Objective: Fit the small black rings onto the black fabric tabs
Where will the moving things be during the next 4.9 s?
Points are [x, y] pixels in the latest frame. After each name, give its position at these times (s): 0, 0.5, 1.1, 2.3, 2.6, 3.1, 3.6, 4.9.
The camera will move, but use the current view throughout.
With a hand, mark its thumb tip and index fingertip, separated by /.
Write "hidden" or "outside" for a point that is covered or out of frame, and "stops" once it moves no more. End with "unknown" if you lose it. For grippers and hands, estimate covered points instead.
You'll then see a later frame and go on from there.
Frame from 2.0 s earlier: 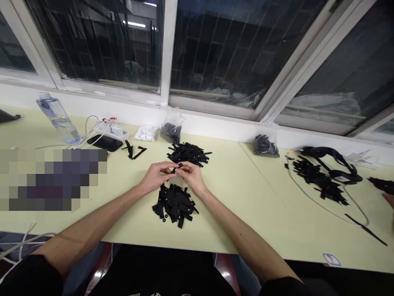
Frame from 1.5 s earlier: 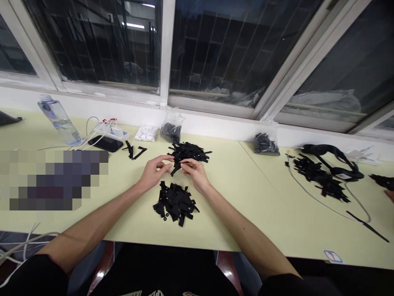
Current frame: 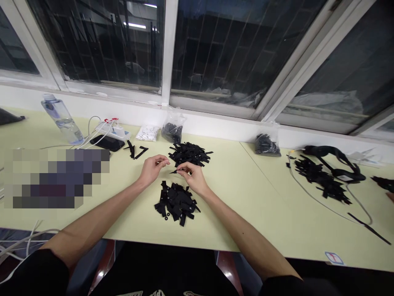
black fabric tab: [175, 171] [180, 169] [181, 168] [180, 169] [179, 170] [180, 163] hidden hidden
left hand: [169, 161]/[169, 162] [178, 168]/[179, 168] [178, 170]/[179, 167] [176, 170]/[179, 169] [176, 170]/[179, 170] [174, 165]/[178, 159] [173, 169]/[178, 166] [180, 175]/[181, 175]
right hand: [179, 171]/[177, 170] [185, 170]/[178, 170] [184, 170]/[179, 169] [182, 171]/[178, 170] [181, 172]/[178, 171] [186, 164]/[185, 164] [203, 144]/[203, 142] [191, 165]/[191, 166]

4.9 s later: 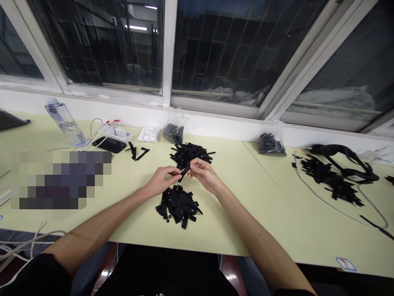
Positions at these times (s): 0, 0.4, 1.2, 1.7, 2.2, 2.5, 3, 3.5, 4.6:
black fabric tab: [184, 172] [185, 169] [179, 176] [177, 172] [175, 174] [175, 174] [178, 174] [179, 173] hidden
left hand: [182, 176]/[183, 176] [182, 176]/[183, 173] [178, 171]/[181, 171] [177, 172]/[181, 170] [177, 171]/[175, 161] [177, 171]/[172, 169] [177, 172]/[180, 174] [178, 173]/[181, 178] [178, 178]/[174, 184]
right hand: [192, 166]/[192, 167] [193, 163]/[194, 166] [188, 166]/[184, 171] [180, 174]/[180, 172] [180, 174]/[178, 171] [180, 173]/[179, 170] [182, 173]/[177, 171] [183, 177]/[177, 175] [184, 178]/[183, 183]

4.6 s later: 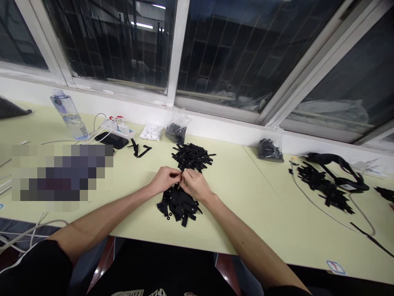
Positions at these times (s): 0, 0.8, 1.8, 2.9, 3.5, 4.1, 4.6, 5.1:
left hand: [180, 177]/[176, 183] [179, 178]/[176, 183] [178, 174]/[180, 174] [176, 173]/[179, 171] [180, 168]/[179, 167] [180, 174]/[181, 175] [179, 171]/[179, 172] [177, 170]/[177, 171]
right hand: [185, 178]/[184, 182] [184, 179]/[184, 181] [187, 179]/[185, 179] [190, 178]/[179, 177] [188, 174]/[183, 175] [188, 170]/[186, 166] [189, 169]/[187, 167] [184, 178]/[183, 179]

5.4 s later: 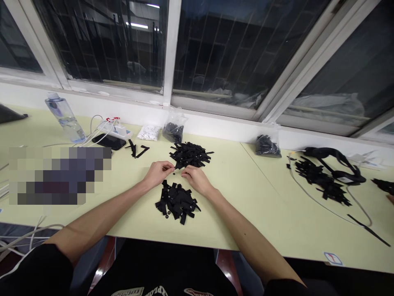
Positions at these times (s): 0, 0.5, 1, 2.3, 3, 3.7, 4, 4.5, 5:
black fabric tab: [177, 167] [176, 165] [179, 167] [180, 171] [181, 169] [181, 168] [180, 170] [180, 171] [189, 167]
right hand: [183, 174]/[182, 177] [182, 171]/[182, 170] [182, 170]/[181, 171] [181, 172]/[181, 170] [180, 171]/[182, 168] [180, 171]/[181, 169] [179, 172]/[179, 170] [184, 167]/[187, 170] [192, 161]/[197, 164]

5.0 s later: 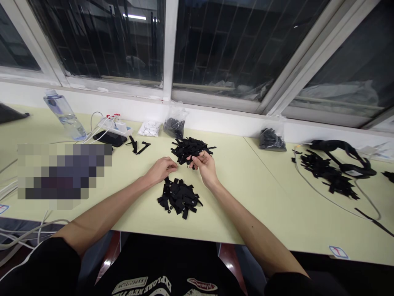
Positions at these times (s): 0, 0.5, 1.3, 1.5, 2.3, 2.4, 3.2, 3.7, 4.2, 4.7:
black fabric tab: [191, 163] [189, 166] [181, 167] [182, 166] [184, 162] [182, 167] [182, 168] [194, 149] hidden hidden
left hand: [178, 169]/[179, 170] [176, 169]/[176, 171] [180, 163]/[181, 164] [181, 164]/[182, 164] [182, 167]/[183, 164] [182, 167]/[182, 164] [183, 166]/[182, 165] [177, 161]/[180, 160] [176, 161]/[180, 161] [179, 166]/[182, 166]
right hand: [193, 156]/[199, 159] [191, 159]/[192, 160] [184, 168]/[185, 167] [183, 168]/[184, 166] [183, 165]/[184, 162] [183, 165]/[183, 164] [184, 165]/[184, 166] [197, 145]/[195, 147] [192, 164]/[189, 166] [182, 181]/[179, 182]

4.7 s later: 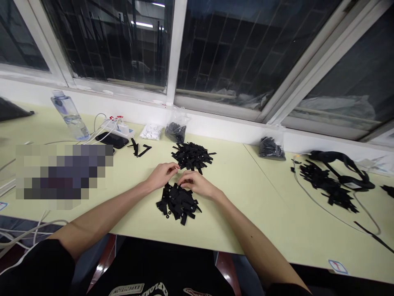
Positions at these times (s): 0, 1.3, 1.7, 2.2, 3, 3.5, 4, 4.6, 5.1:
black fabric tab: hidden [179, 181] [181, 178] [182, 174] [177, 177] [173, 174] [176, 174] stops
left hand: [179, 171]/[182, 170] [178, 181]/[186, 176] [175, 182]/[186, 170] [171, 183]/[186, 175] [182, 173]/[182, 175] [179, 169]/[180, 170] stops
right hand: [181, 186]/[178, 187] [182, 181]/[180, 182] [184, 176]/[182, 176] [189, 171]/[187, 171] [187, 171]/[183, 167] [185, 172]/[183, 172] [178, 186]/[176, 185] [181, 173]/[180, 174] [181, 172]/[181, 173]

